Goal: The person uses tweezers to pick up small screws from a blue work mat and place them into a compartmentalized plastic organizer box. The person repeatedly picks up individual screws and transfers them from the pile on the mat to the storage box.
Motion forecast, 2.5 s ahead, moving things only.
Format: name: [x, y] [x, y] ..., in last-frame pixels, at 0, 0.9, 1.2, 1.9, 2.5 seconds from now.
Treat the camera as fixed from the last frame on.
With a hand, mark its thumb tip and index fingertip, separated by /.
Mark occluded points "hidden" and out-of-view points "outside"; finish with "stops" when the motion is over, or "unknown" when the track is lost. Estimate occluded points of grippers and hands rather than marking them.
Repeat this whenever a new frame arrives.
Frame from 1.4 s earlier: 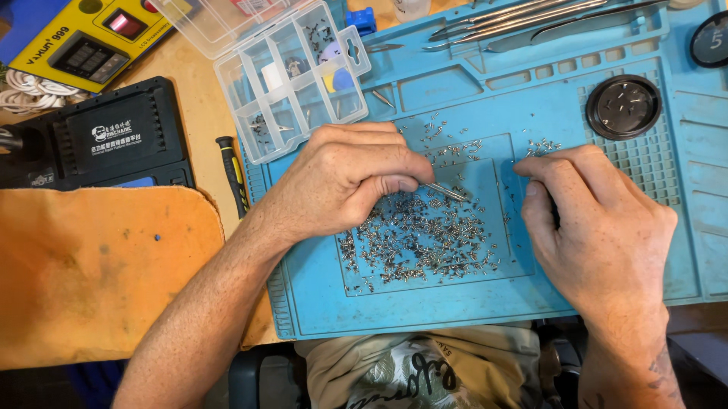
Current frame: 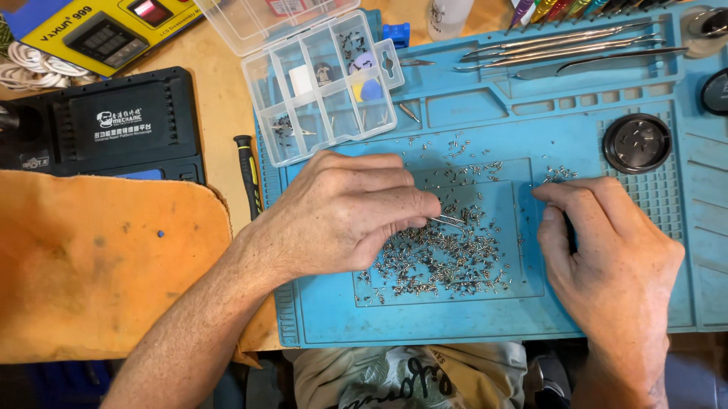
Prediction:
left hand: [419, 197]/[432, 212] [434, 210]/[435, 208] [435, 209]/[432, 212] [437, 210]/[436, 214] [426, 198]/[435, 207]

